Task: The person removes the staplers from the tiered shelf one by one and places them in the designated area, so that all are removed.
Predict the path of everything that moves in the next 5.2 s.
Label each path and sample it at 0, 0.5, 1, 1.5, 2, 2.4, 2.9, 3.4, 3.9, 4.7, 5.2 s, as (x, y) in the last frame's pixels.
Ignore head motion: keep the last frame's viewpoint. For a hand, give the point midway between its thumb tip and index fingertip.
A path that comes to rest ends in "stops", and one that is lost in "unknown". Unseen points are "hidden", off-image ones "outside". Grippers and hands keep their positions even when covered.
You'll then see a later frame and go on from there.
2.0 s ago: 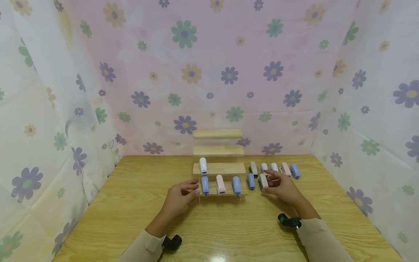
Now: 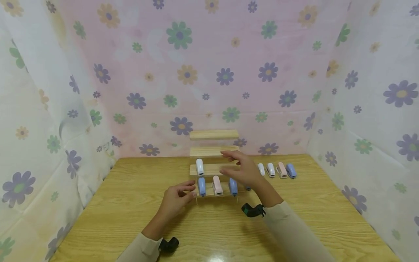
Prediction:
white mini stapler: (200, 167) (200, 167) (200, 167) (200, 167) (199, 167) (199, 167) (199, 168) (201, 168) (210, 168) (228, 169) (241, 169)
right hand: (225, 161) (213, 164) (205, 166) (202, 167) (201, 167) (201, 167) (200, 168) (201, 169) (211, 169) (229, 170) (243, 170)

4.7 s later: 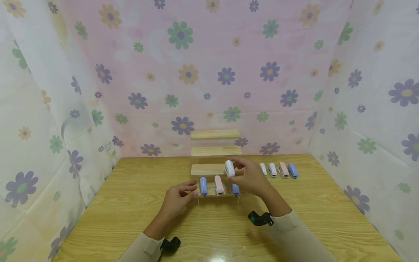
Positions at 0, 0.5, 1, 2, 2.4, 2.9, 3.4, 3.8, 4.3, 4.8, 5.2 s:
white mini stapler: (230, 169) (243, 169) (261, 171) (274, 179) (272, 182) stops
right hand: (230, 170) (244, 170) (262, 172) (277, 178) (274, 181) (273, 182) (274, 182) (274, 182) (275, 180) (269, 174) (257, 173)

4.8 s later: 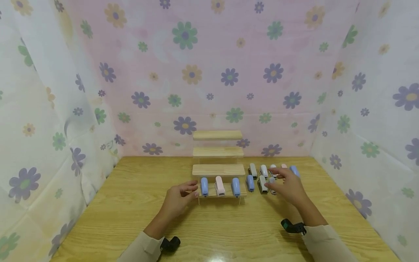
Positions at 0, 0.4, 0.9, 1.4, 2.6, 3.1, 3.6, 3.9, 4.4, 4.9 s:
blue mini stapler: (236, 187) (236, 187) (236, 187) (236, 187) (236, 186) (236, 186) (235, 185) (239, 182) (255, 177) (272, 174)
right hand: (271, 176) (258, 175) (249, 177) (244, 182) (237, 188) (237, 188) (238, 188) (243, 186) (260, 180) (278, 176)

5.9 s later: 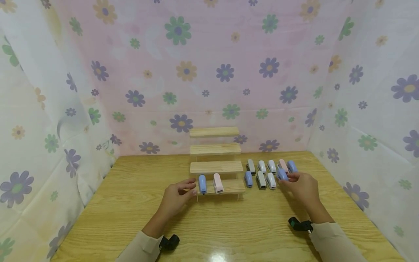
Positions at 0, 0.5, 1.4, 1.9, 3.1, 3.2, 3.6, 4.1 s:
right hand: (287, 179) (287, 182) (286, 184) (286, 184) (278, 171) (275, 170) (265, 170) (250, 174)

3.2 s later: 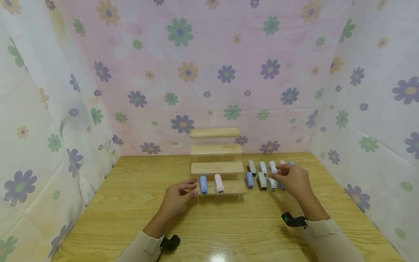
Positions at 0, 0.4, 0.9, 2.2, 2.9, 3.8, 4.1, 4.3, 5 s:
pink mini stapler: (219, 183) (219, 183) (219, 183) (219, 183) (219, 183) (222, 180) (228, 179) (232, 178) (255, 171)
right hand: (276, 171) (265, 171) (251, 174) (222, 187) (220, 190) (226, 187) (232, 186) (237, 184) (261, 178)

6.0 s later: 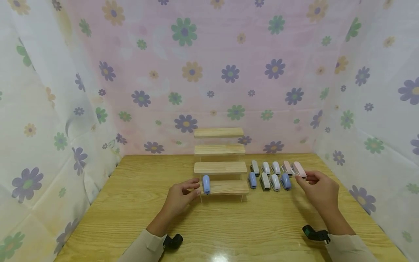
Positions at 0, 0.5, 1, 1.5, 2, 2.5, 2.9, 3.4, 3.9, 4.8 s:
pink mini stapler: (299, 170) (300, 175) (298, 180) stops
right hand: (305, 176) (306, 181) (305, 185) (303, 187) (303, 188) (303, 185) (300, 178) (277, 167) (247, 166) (212, 186)

